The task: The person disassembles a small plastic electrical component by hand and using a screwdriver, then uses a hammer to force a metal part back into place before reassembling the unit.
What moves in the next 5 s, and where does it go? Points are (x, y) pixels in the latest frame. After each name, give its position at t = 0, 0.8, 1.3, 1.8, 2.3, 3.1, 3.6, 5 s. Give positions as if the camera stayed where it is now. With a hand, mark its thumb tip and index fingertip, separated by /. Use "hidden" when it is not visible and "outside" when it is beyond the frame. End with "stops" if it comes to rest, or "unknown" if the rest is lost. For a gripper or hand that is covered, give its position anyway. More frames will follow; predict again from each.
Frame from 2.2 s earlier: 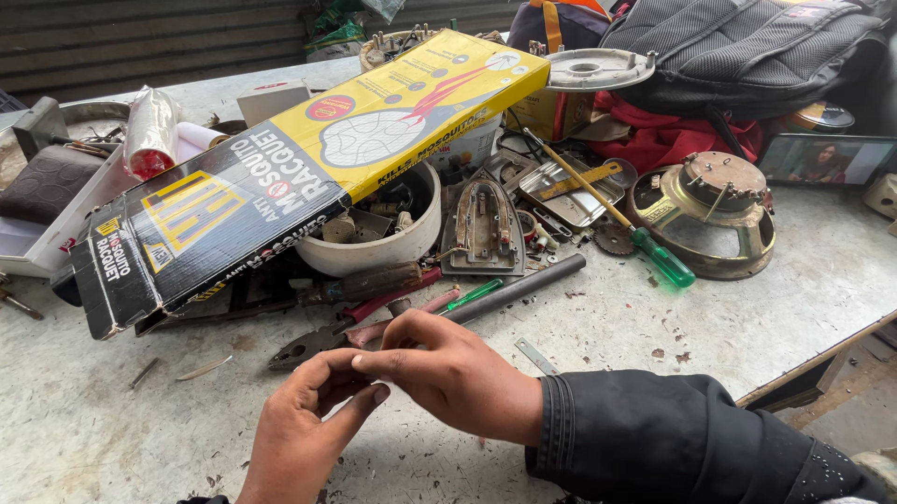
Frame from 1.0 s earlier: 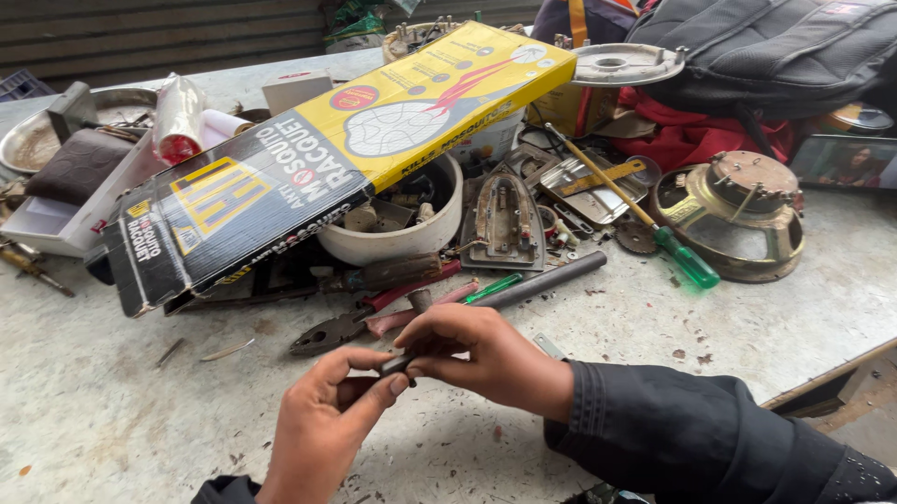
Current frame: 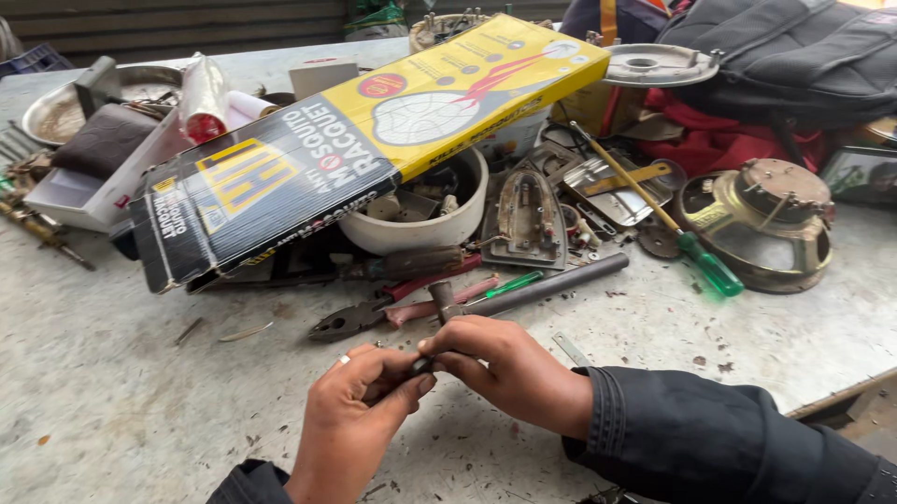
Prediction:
small black plastic electrical component: (421, 365) (424, 382) (418, 388) (412, 376) (416, 376) (388, 352) (442, 370) (444, 363)
claw hammer with dark handle: (526, 295) (540, 298) (531, 290) (542, 334) (557, 360) (543, 330) (558, 326) (558, 326)
left hand: (427, 385)/(423, 370) (422, 383)/(425, 355) (420, 416)/(422, 370) (414, 401)/(412, 357) (419, 394)/(414, 348) (394, 373)/(392, 332) (428, 382)/(432, 349) (416, 378)/(406, 345)
right hand: (439, 365)/(429, 349) (510, 341)/(484, 310) (501, 327)/(482, 295) (510, 375)/(482, 335) (504, 377)/(480, 335) (491, 363)/(477, 332) (445, 395)/(426, 351) (442, 388)/(440, 359)

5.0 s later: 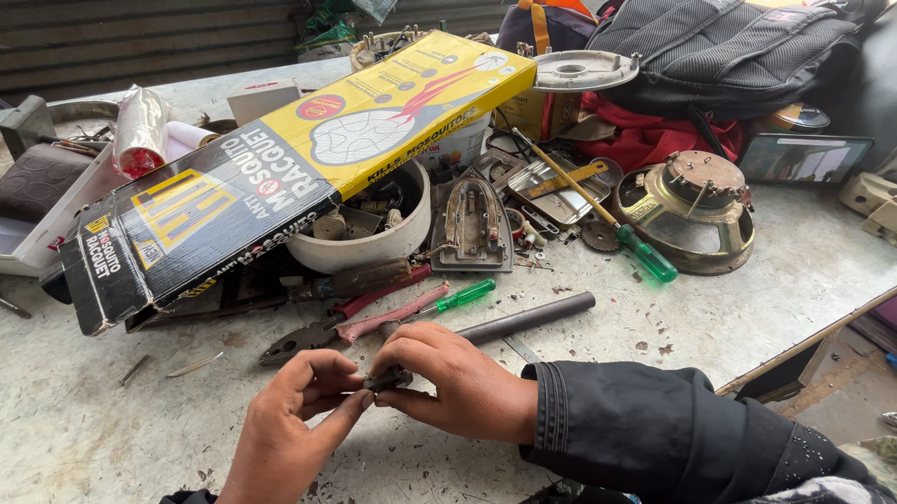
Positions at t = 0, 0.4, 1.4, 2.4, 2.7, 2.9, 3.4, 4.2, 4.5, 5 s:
small black plastic electrical component: (388, 379) (372, 394) (376, 404) (382, 416) (380, 410) (380, 409) (383, 412) (386, 404) (384, 431) (403, 495)
claw hammer with dark handle: (484, 332) (484, 332) (484, 332) (471, 334) (465, 346) (486, 356) (481, 337) (478, 316) (478, 316) (471, 324)
left hand: (363, 397)/(351, 366) (357, 392)/(366, 375) (363, 434)/(367, 413) (391, 457)/(359, 400) (386, 446)/(360, 405) (383, 444)/(366, 404) (373, 445)/(362, 404) (389, 422)/(379, 396) (382, 432)/(375, 410) outside/(398, 503)
right hand: (384, 405)/(378, 377) (383, 411)/(371, 386) (402, 408)/(396, 368) (457, 365)/(442, 325) (459, 390)/(437, 362) (459, 392)/(434, 363) (439, 370)/(414, 332) (405, 416)/(396, 397) (409, 440)/(401, 400) (439, 364)/(428, 333)

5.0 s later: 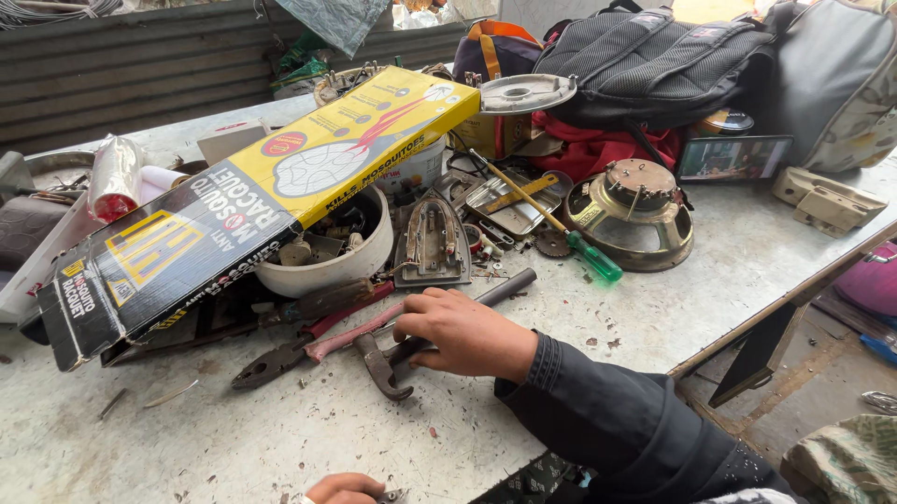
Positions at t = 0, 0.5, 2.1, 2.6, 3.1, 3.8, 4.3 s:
small black plastic electrical component: (391, 497) (402, 499) hidden hidden hidden (365, 486) (311, 480)
claw hammer with dark handle: (442, 326) (439, 321) (497, 349) (497, 349) (497, 349) (497, 349) (497, 384)
cream ceramic fuse holder: (827, 190) (827, 190) (827, 190) hidden hidden (406, 440) (349, 465)

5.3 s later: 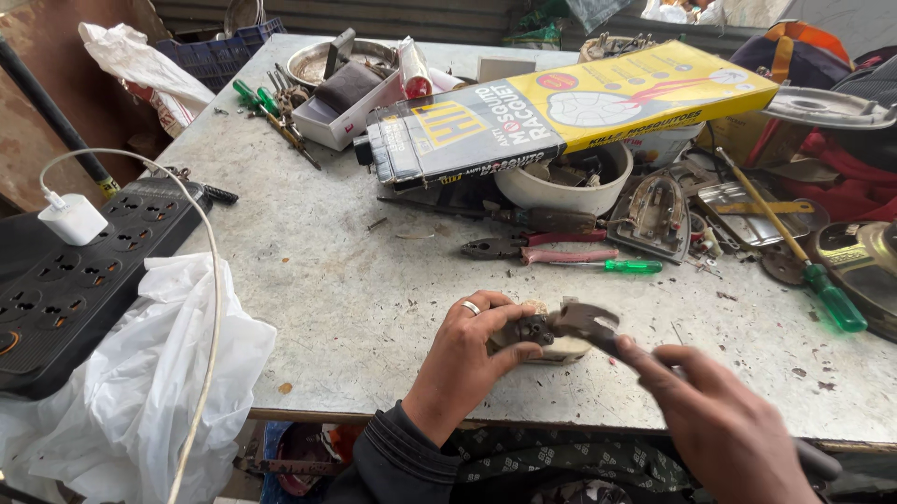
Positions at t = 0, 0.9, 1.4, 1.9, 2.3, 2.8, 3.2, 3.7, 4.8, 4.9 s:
small black plastic electrical component: (530, 330) (527, 324) (512, 322) (523, 341) (545, 336) (516, 333) (524, 324) (548, 326) stops
claw hammer with dark handle: (666, 371) (668, 357) (662, 367) (702, 354) (727, 369) (707, 347) (780, 345) (780, 345) (656, 375) (655, 377)
cream ceramic fuse holder: (549, 340) (542, 323) (535, 316) (548, 333) (575, 333) (551, 330) (561, 324) (577, 327) (562, 329) (563, 330)
left hand: (539, 356)/(530, 311) (530, 345)/(521, 302) (519, 344)/(503, 304) (520, 365)/(514, 320) (546, 362)/(532, 321) (516, 355)/(509, 315) (519, 350)/(523, 309) (549, 348)/(547, 301) (551, 348)/(540, 304) (553, 349)/(543, 307)
right hand: (664, 385)/(651, 334) (665, 392)/(647, 339) (649, 382)/(642, 327) (660, 361)/(656, 309) (682, 368)/(678, 317) (665, 348)/(658, 305) (607, 354)/(608, 312) (594, 354)/(588, 305) (648, 394)/(647, 335) (645, 400)/(643, 347)

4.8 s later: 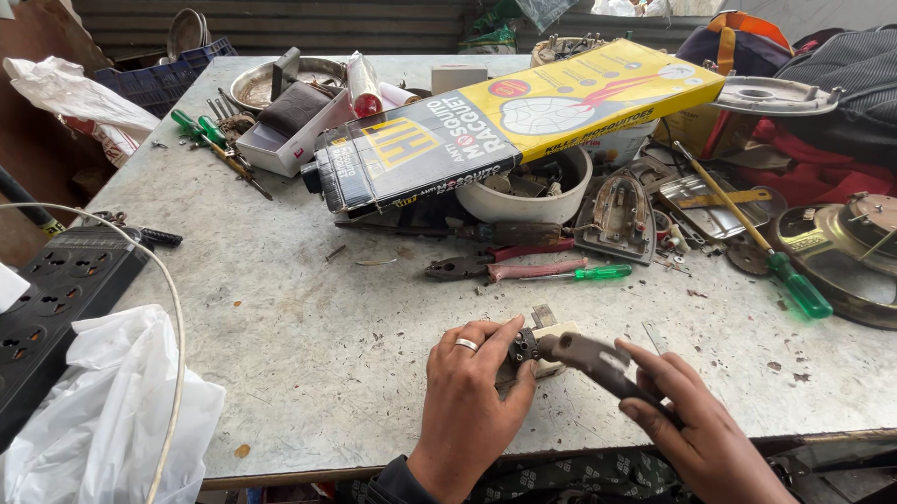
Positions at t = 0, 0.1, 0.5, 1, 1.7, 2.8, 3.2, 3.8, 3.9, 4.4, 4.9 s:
small black plastic electrical component: (521, 346) (523, 347) (529, 351) (526, 354) (522, 341) (511, 340) (510, 328) (524, 342) (520, 338) (505, 336) (527, 333)
claw hammer with dark handle: (638, 399) (638, 400) (684, 402) (636, 409) (626, 403) (602, 402) (608, 387) (638, 392) (633, 389) (615, 383) (629, 386)
cream ceramic fuse holder: (540, 350) (540, 350) (544, 353) (540, 346) (538, 333) (529, 329) (512, 343) stops
left hand: (530, 369)/(516, 323) (532, 370)/(519, 326) (533, 375)/(518, 330) (534, 376)/(520, 329) (530, 367)/(517, 319) (513, 360)/(503, 312) (505, 339)/(510, 298) (519, 362)/(520, 323) (510, 358)/(515, 319) (497, 350)/(504, 308) (528, 348)/(529, 314)
right hand: (634, 405)/(629, 342) (631, 411)/(625, 354) (659, 423)/(647, 386) (633, 432)/(612, 393) (627, 414)/(610, 389) (602, 413)/(575, 373) (601, 408)/(580, 362) (622, 403)/(600, 342) (620, 404)/(598, 344) (602, 399)/(587, 343) (615, 400)/(601, 339)

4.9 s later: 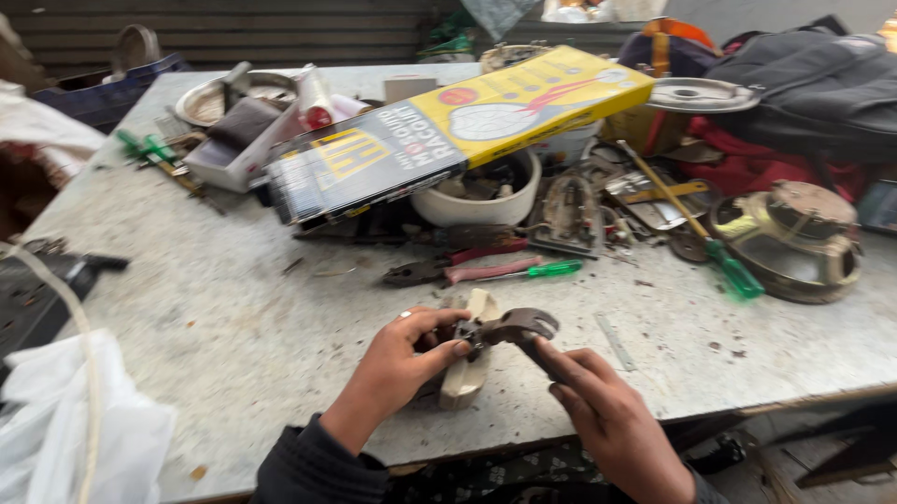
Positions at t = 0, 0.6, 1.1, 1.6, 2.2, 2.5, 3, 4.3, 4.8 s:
small black plastic electrical component: (468, 336) (451, 342) (455, 336) (447, 322) (385, 307) (390, 286) (422, 263) stops
claw hammer with dark handle: (563, 375) (569, 366) (611, 346) (658, 330) (650, 312) stops
left hand: (469, 350)/(470, 317) (449, 355)/(450, 323) (449, 350)/(451, 318) (439, 337)/(440, 304) (380, 321)/(374, 293) (372, 303)/(361, 281) (412, 276)/(410, 251) (420, 284)/(414, 254) (427, 281)/(421, 240)
right hand: (554, 390)/(537, 334) (570, 395)/(550, 337) (587, 374)/(578, 315) (628, 316)/(608, 274) (450, 312)/(436, 278) (436, 293)/(431, 279) (449, 284)/(450, 268) (448, 269)/(440, 266) (444, 265)/(446, 275)

